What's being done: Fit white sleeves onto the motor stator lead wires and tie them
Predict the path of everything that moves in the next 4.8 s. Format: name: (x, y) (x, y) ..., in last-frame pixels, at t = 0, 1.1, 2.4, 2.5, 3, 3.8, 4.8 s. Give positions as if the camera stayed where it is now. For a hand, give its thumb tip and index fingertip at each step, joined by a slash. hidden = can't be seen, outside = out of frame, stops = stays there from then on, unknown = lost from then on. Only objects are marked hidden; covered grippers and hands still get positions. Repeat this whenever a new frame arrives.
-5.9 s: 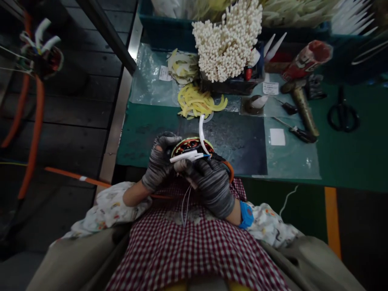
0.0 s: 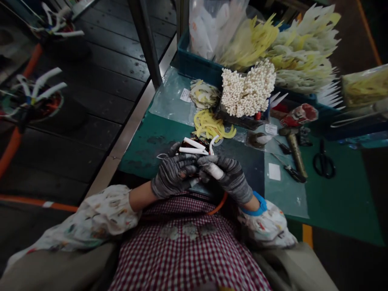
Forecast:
left hand: (199, 175)/(202, 170) (199, 176)/(201, 172) (186, 173)/(184, 167) (190, 167)/(184, 161) (193, 167)/(190, 161) (192, 168)/(188, 155) (192, 167)/(191, 157)
right hand: (204, 163)/(197, 165) (193, 190)/(191, 192) (219, 152)/(213, 146) (217, 144)/(211, 140) (224, 113)/(228, 112) (231, 188)/(231, 191) (198, 159)/(195, 162)

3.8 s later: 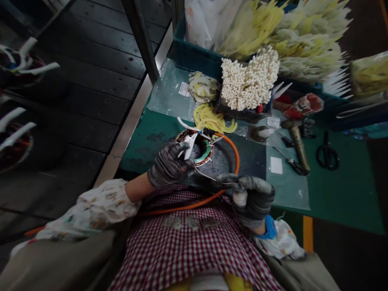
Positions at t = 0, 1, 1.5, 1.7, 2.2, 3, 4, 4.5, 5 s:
motor stator with sleeved leads and orange cable: (195, 148) (195, 149) (195, 148) (196, 148) (195, 147) (193, 148) (197, 156) (199, 167) (204, 166)
small white glue bottle: (266, 133) (266, 133) (266, 133) (266, 133) (266, 133) (266, 133) (210, 177) (206, 188) (212, 187)
left hand: (192, 164)/(189, 151) (193, 163)/(192, 153) (193, 163)/(190, 154) (194, 161)/(191, 146) (195, 158)/(189, 145) (190, 169)/(186, 162) (203, 150)/(198, 133) (192, 175)/(196, 166) (205, 175)/(205, 163)
right hand: (232, 183)/(233, 186) (198, 155)/(195, 158) (197, 163)/(195, 162) (201, 163)/(199, 162) (199, 162)/(196, 161) (215, 141)/(211, 141) (206, 183)/(207, 170) (197, 189)/(194, 182) (207, 187)/(202, 184)

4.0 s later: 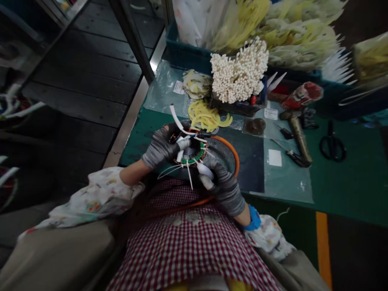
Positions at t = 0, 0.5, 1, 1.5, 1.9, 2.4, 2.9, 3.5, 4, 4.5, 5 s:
motor stator with sleeved leads and orange cable: (190, 149) (191, 159) (196, 157) (211, 158) (213, 156) (214, 152) (210, 152) (208, 149) (212, 150) stops
small white glue bottle: (204, 170) (199, 179) (205, 178) (222, 173) (236, 168) (235, 163) (269, 127) (261, 122) stops
dark gray rag: (309, 118) (309, 118) (309, 118) (309, 118) (309, 118) (309, 118) (309, 118) (308, 116) (237, 158) (223, 155) (219, 159)
left hand: (194, 142)/(191, 127) (186, 167)/(188, 158) (197, 166)/(197, 155) (223, 154)/(223, 145) (228, 147)/(224, 142) (231, 144)/(228, 138) (226, 142)/(218, 137) (223, 138)/(217, 136) (229, 136)/(221, 131) (231, 138)/(224, 133) (229, 139)/(221, 134)
right hand: (200, 175)/(201, 163) (190, 180)/(188, 175) (199, 178)/(196, 176) (214, 174)/(211, 170) (227, 166)/(228, 164) (227, 162)/(228, 160) (268, 131)/(266, 121) (303, 115)/(308, 119) (241, 161)/(239, 156) (219, 158)/(211, 153) (226, 159)/(219, 157)

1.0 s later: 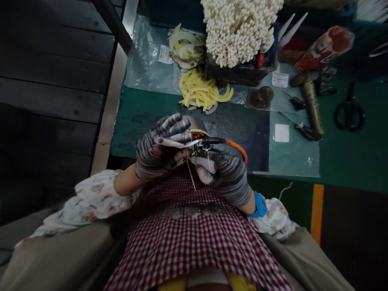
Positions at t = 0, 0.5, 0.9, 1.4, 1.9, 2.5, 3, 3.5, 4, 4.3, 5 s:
motor stator with sleeved leads and orange cable: (192, 141) (209, 141) (212, 138) (213, 134) (208, 134) (206, 131) (210, 131) (210, 131) (211, 133) (209, 135) (203, 137)
small white glue bottle: (204, 163) (223, 157) (239, 149) (237, 144) (278, 97) (268, 92) stops
dark gray rag: (326, 82) (326, 82) (326, 82) (326, 82) (326, 82) (325, 80) (240, 138) (223, 136) (219, 141) (246, 134) (318, 117)
left hand: (193, 151)/(194, 139) (224, 135)/(223, 125) (229, 126)/(224, 121) (232, 122)/(228, 116) (226, 121)/(217, 116) (223, 117)/(215, 115) (230, 113)/(220, 108) (232, 115)/(223, 110) (230, 116)/(220, 112) (226, 118)/(219, 114) (204, 140)/(210, 117)
right hand: (197, 164)/(194, 162) (214, 158)/(210, 154) (228, 148)/(230, 146) (228, 144)/(229, 141) (277, 102)/(275, 91) (319, 80)/(324, 84) (244, 140)/(242, 136) (219, 140)/(210, 135) (226, 140)/(219, 139) unknown

